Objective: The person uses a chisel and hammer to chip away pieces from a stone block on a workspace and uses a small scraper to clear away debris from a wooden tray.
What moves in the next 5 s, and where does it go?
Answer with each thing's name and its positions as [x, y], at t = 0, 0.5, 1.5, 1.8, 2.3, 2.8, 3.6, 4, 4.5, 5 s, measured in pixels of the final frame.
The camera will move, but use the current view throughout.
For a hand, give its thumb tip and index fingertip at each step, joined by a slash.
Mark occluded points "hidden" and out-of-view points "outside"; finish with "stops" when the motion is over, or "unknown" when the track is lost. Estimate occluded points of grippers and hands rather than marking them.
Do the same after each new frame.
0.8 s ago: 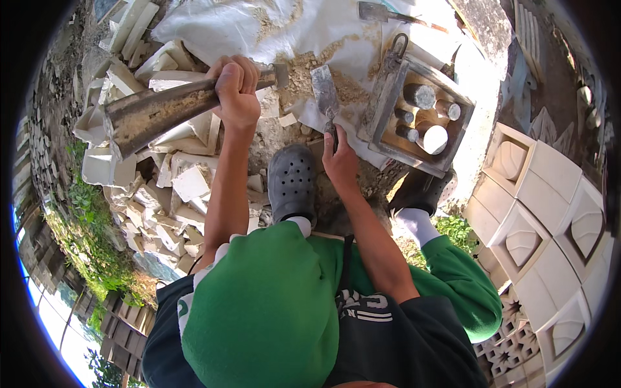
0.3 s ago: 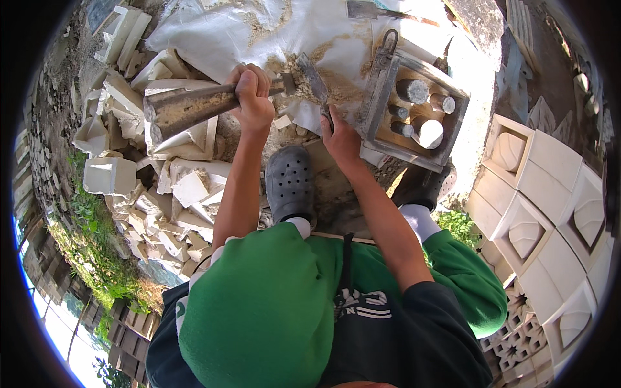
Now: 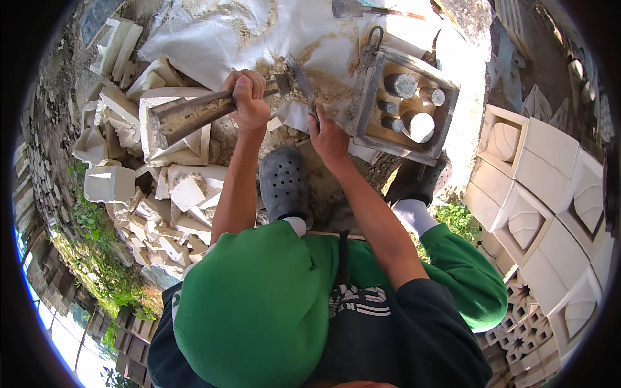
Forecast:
long metal tamper with a block head: [215, 105] [204, 108] [213, 125] [224, 116] [195, 129] [211, 76] [212, 75] [318, 132] [357, 68] [366, 93]
small scraper trowel with a dark handle: [306, 92] [305, 93] [306, 91] [306, 89] [304, 91] [305, 88] [308, 88] [322, 70] [287, 77] [320, 75]
left hand: [237, 80]/[240, 98] [228, 76]/[233, 94] [244, 92]/[247, 111] [250, 89]/[252, 108] [227, 86]/[229, 104] [233, 58]/[230, 77] [239, 52]/[239, 74] [335, 105]/[309, 114] [347, 109]/[345, 74] [343, 121]/[328, 131]
right hand: [311, 120]/[320, 108] [312, 121]/[321, 108] [311, 119]/[321, 107] [311, 119]/[321, 106] [311, 120]/[320, 107] [309, 121]/[319, 108] [315, 116]/[323, 107] [320, 109]/[334, 90] [339, 99]/[336, 65] [398, 51]/[390, 81]

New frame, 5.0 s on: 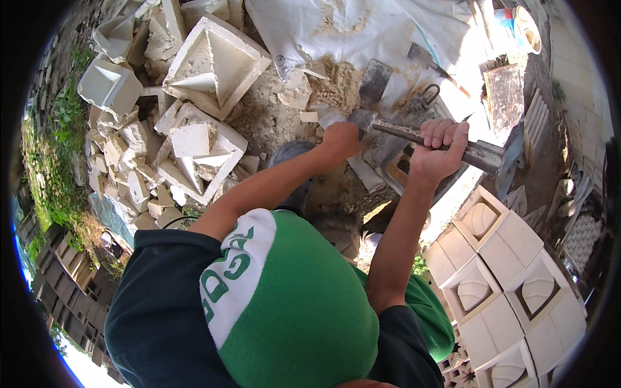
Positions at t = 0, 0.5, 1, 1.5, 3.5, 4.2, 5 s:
long metal tamper with a block head: [427, 140] [454, 160] [434, 177] [422, 169] [419, 134] [424, 129] [460, 149]
small scraper trowel with a dark handle: [370, 95] [367, 104] [321, 81] [310, 89] [312, 104] [314, 96] [309, 91]
left hand: [368, 143]/[349, 145] [366, 139]/[350, 134] [313, 128]/[303, 101] [305, 125]/[293, 98] [309, 142]/[301, 110] [305, 126]/[301, 101] [300, 125]/[295, 99]
right hand: [468, 126]/[449, 141] [508, 183]/[486, 196] [471, 184]/[456, 198] [451, 169]/[439, 185] [436, 129]/[430, 142] [459, 125]/[448, 140] [494, 143]/[480, 163]

